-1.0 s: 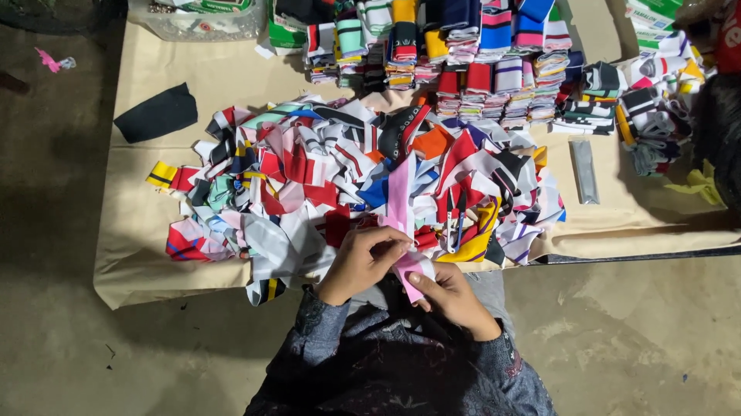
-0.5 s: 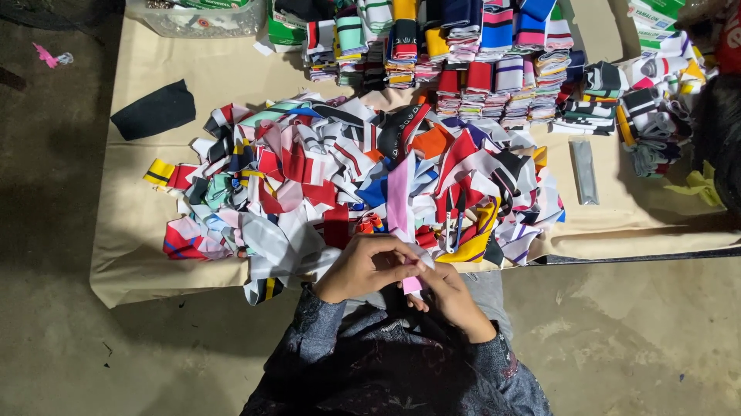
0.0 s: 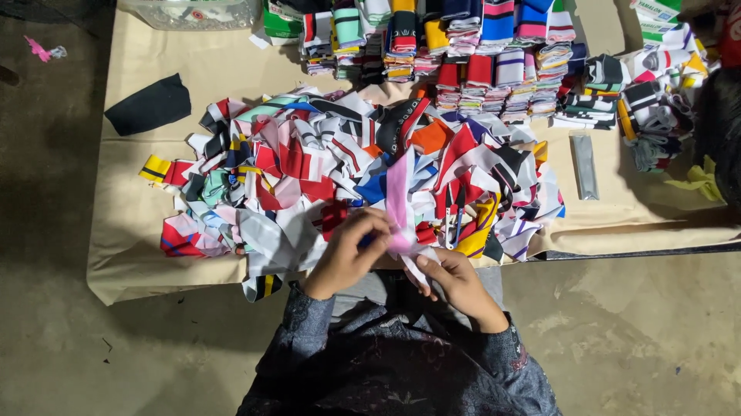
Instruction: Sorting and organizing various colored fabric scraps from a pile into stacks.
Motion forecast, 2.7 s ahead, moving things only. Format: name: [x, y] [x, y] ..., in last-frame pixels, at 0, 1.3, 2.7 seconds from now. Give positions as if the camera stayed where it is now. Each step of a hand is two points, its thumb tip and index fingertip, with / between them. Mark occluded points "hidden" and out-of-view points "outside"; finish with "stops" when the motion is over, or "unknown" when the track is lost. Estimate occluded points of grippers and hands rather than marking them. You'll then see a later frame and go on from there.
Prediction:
pink and white fabric strip: [402, 231] [419, 271] [413, 259]
left hand: [392, 238]/[393, 237] [416, 271]/[413, 266] [427, 266]/[427, 260]
right hand: [417, 259]/[418, 284] [428, 268]/[418, 265] [428, 251]/[412, 249]

